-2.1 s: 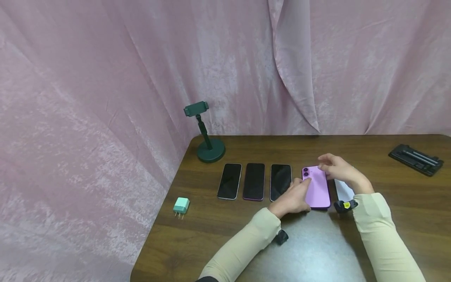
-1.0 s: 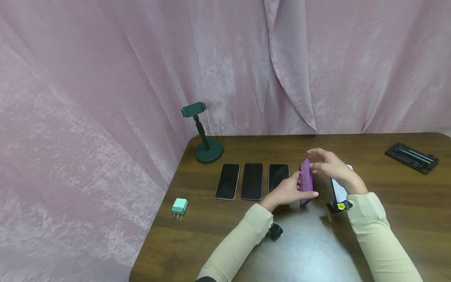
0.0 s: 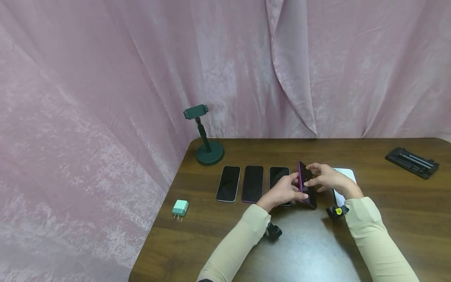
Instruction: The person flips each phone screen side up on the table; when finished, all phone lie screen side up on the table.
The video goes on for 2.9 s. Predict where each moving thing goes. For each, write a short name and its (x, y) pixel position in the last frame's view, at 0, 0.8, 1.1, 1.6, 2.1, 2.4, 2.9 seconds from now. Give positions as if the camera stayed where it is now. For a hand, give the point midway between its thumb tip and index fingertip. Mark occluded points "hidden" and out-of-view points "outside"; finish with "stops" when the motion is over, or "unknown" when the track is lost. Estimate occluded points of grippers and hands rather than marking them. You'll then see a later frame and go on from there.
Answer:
left hand: (302, 185) (297, 185) (295, 182) (295, 180) (294, 180) (300, 176) (314, 171)
right hand: (303, 176) (307, 179) (308, 179) (309, 179) (308, 175) (315, 163) (329, 157)

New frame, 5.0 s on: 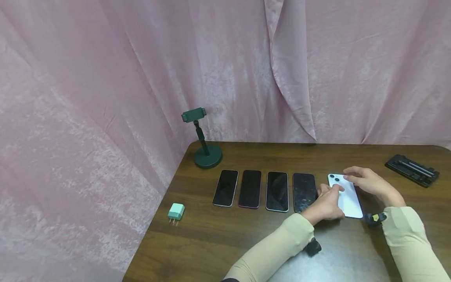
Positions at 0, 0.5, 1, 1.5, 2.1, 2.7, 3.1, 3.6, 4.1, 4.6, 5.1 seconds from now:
pale blue smartphone: (345, 196) (345, 196) (347, 195) (347, 193) (344, 192) (339, 189) (336, 189) (337, 190) (337, 193) (339, 194) (339, 196)
left hand: (341, 203) (338, 203) (339, 202) (341, 198) (342, 190) (339, 189) (336, 186) (336, 189) (333, 196) (327, 190) (324, 187)
right hand: (341, 174) (341, 173) (345, 170) (345, 168) (342, 166) (339, 165) (333, 172) (333, 175) (332, 180) (335, 183) (336, 184)

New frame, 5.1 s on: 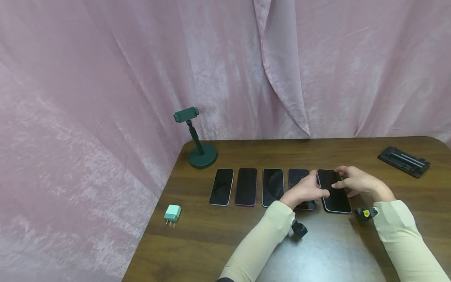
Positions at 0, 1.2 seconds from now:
right hand: (331, 179) (330, 161)

